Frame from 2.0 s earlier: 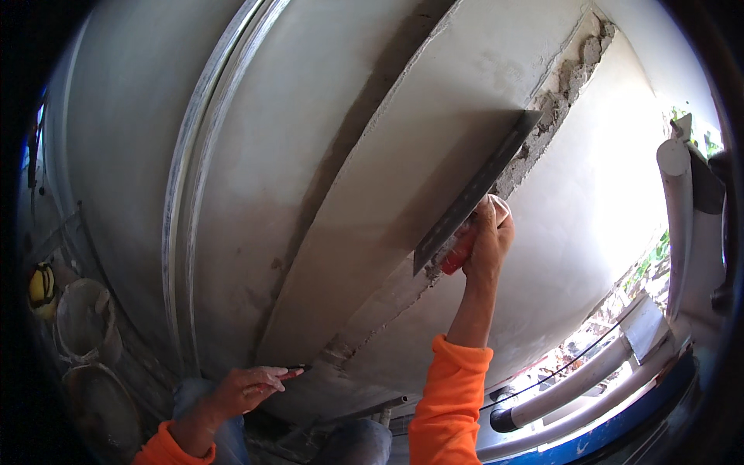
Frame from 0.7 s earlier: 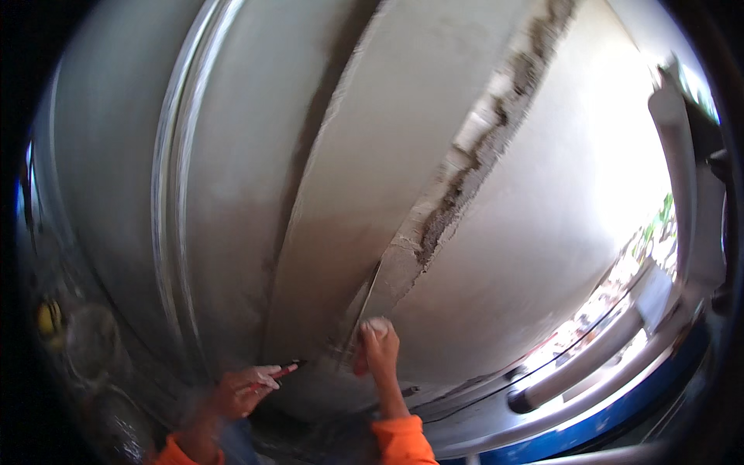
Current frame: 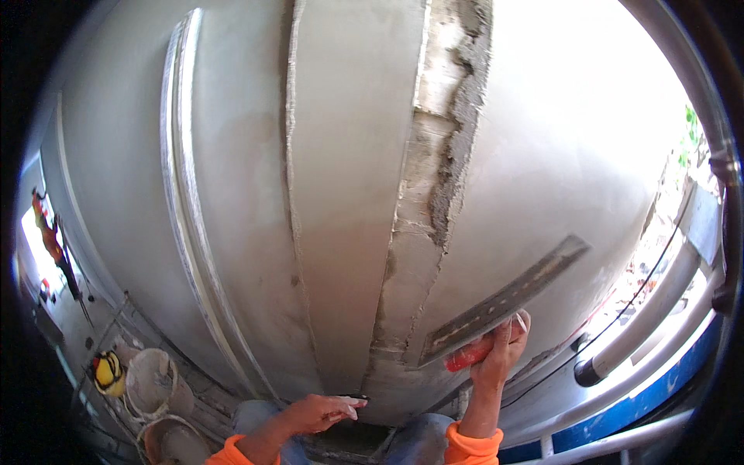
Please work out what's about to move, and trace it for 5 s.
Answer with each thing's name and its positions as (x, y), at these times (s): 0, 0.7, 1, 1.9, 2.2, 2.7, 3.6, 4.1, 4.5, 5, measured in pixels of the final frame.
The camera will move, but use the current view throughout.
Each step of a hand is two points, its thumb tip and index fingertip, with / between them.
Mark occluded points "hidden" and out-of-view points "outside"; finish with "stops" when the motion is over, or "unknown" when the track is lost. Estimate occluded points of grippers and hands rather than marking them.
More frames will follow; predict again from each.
steel finishing trowel with red handle: (502, 305) (423, 134) (415, 119) (366, 241) (402, 164) (400, 202) (366, 280) (368, 277) (384, 251) (382, 267)
red-handled paintbrush: (346, 403) (326, 387) (318, 386) (320, 387) (308, 376) (283, 366) stops
left hand: (349, 416)/(358, 415) (329, 400)/(333, 396) (321, 399)/(326, 393) (323, 396)/(329, 392) (311, 384)/(317, 380) (283, 368)/(285, 363) (281, 364)/(283, 360) stops
right hand: (500, 319)/(501, 318) (408, 172)/(414, 173) (406, 136)/(404, 157) (354, 270)/(364, 266) (382, 208)/(388, 213) (377, 252)/(382, 252) (353, 306)/(359, 305) (357, 303)/(361, 305) (368, 290)/(372, 293) (367, 305)/(370, 306)

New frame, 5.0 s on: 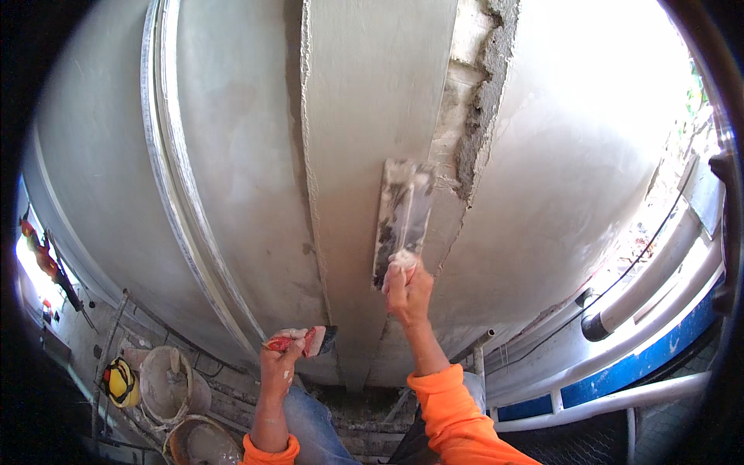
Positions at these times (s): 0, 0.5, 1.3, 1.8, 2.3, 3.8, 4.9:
steel finishing trowel with red handle: (402, 227) (402, 234) (371, 333) (492, 176) (463, 9) (443, 46) (411, 164)
red-handled paintbrush: (306, 342) (303, 340) (301, 321) (366, 377) (355, 364) (352, 362) (338, 350)
left hand: (300, 341)/(301, 336) (299, 339)/(298, 335) (301, 333)/(301, 328) (372, 394)/(382, 389) (359, 376)/(366, 371) (360, 375)/(365, 368) (341, 355)/(341, 347)
right hand: (389, 269)/(391, 269) (388, 276)/(391, 275) (381, 358)/(372, 361) (541, 207)/(496, 209) outside/(465, 30) (454, 43)/(439, 88) (400, 206)/(402, 206)

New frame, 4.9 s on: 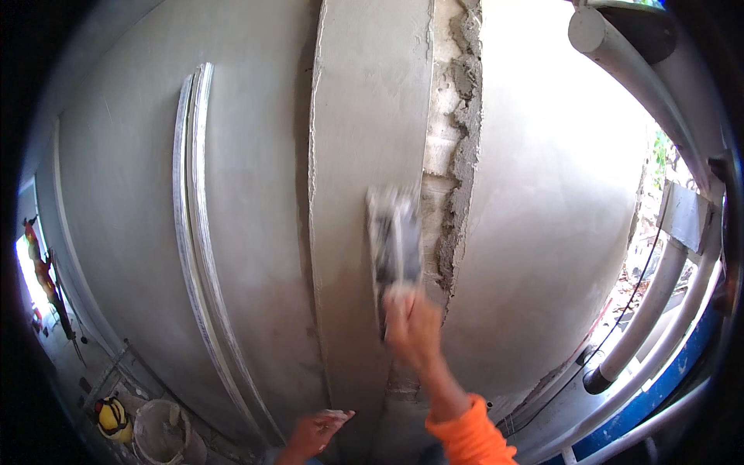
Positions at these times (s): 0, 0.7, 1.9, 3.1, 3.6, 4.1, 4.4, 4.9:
steel finishing trowel with red handle: (396, 264) (473, 287) (444, 159) (445, 343) (435, 213) (434, 246) (422, 293) (401, 390)
red-handled paintbrush: (337, 420) (391, 421) (364, 427) (387, 419) (365, 431) (362, 430) (361, 427) (343, 407)
left hand: (341, 424)/(340, 417) (385, 446)/(394, 441) (374, 439)/(375, 432) (380, 443)/(388, 442) (372, 442)/(377, 437) (373, 440)/(378, 435) (370, 439)/(375, 432) (347, 421)/(346, 416)
right hand: (388, 298)/(391, 298) (502, 315)/(482, 318) (457, 153)/(454, 162) (451, 352)/(444, 349) (450, 211)/(445, 214) (445, 244)/(440, 244) (433, 298)/(432, 293) (413, 391)/(414, 392)

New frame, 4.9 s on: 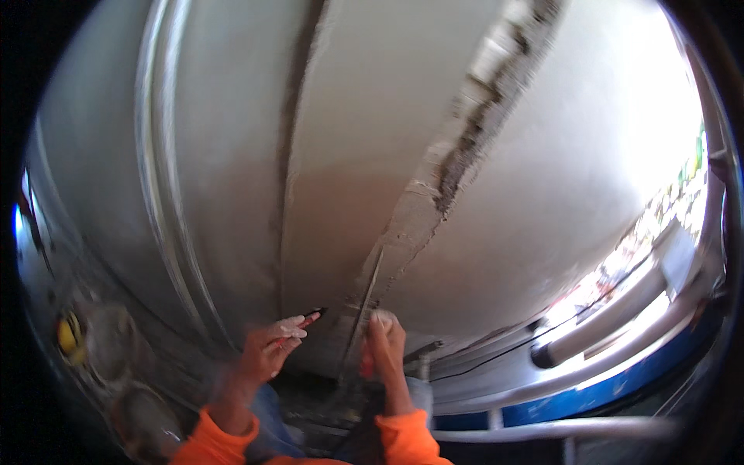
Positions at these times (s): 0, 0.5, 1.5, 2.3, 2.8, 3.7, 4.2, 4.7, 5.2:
steel finishing trowel with red handle: (362, 312) (396, 341) (462, 112) (389, 121) (391, 132) (441, 124) (417, 158) (333, 328) (456, 315)
red-handled paintbrush: (298, 325) (356, 378) (308, 373) (305, 372) (308, 370) (305, 368) (258, 322) (278, 303) (335, 372)
left hand: (300, 342)/(299, 336) (345, 395)/(354, 395) (307, 387)/(316, 383) (308, 384)/(314, 377) (308, 383)/(314, 376) (306, 379)/(314, 374) (233, 324)/(232, 310) (268, 324)/(262, 310) (330, 390)/(341, 386)
right hand: (374, 317)/(374, 317) (407, 344)/(395, 341) (453, 139)/(455, 140) (381, 159)/(391, 154) (373, 173)/(387, 167) (414, 172)/(424, 168) (389, 212)/(404, 204) (353, 353)/(344, 348) (477, 339)/(456, 329)

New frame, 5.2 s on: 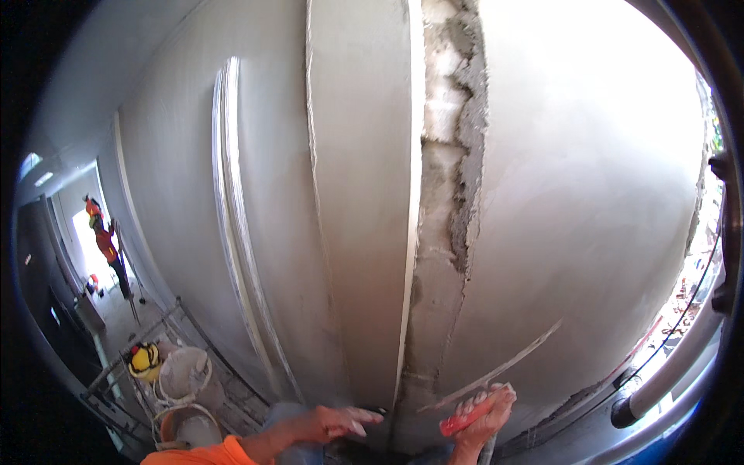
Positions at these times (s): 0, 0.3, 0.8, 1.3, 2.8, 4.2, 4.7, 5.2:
steel finishing trowel with red handle: (492, 373) (444, 310) (414, 254) (403, 303) (463, 226) (436, 264) (412, 361) (421, 415)
red-handled paintbrush: (363, 418) (330, 398) (302, 398) (299, 382) (301, 409) (279, 419) (282, 415) (385, 423)
left hand: (354, 433)/(365, 432) (328, 411)/(336, 407) (304, 412)/(308, 406) (294, 387)/(295, 381) (304, 430)/(308, 426) (279, 446)/(283, 436) (281, 435)/(286, 432) (380, 435)/(386, 431)
right hand: (513, 397)/(493, 388) (431, 356)/(432, 344) (398, 295)/(404, 290) (381, 340)/(392, 332) (464, 237)/(473, 226) (436, 275)/(444, 264) (415, 376)/(421, 371) (422, 428)/(429, 421)

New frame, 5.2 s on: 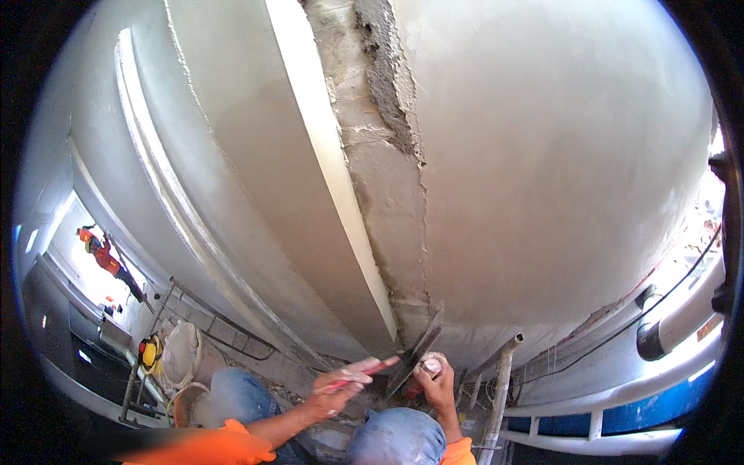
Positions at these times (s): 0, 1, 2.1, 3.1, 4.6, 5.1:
steel finishing trowel with red handle: (415, 353) (318, 70) (321, 156) (295, 17) (290, 171) (296, 203)
red-handled paintbrush: (363, 373) (286, 364) (246, 365) (305, 376) (227, 319) (256, 362)
left hand: (359, 389)/(365, 385) (288, 381)/(293, 371) (248, 381)/(250, 371) (303, 400)/(312, 395) (224, 335)/(227, 330) (250, 401)/(251, 394)
right hand: (417, 370)/(425, 360) (329, 99)/(339, 99) (306, 205)/(324, 189) (307, 9)/(317, 35) (282, 217)/(295, 205) (362, 162)/(308, 184)

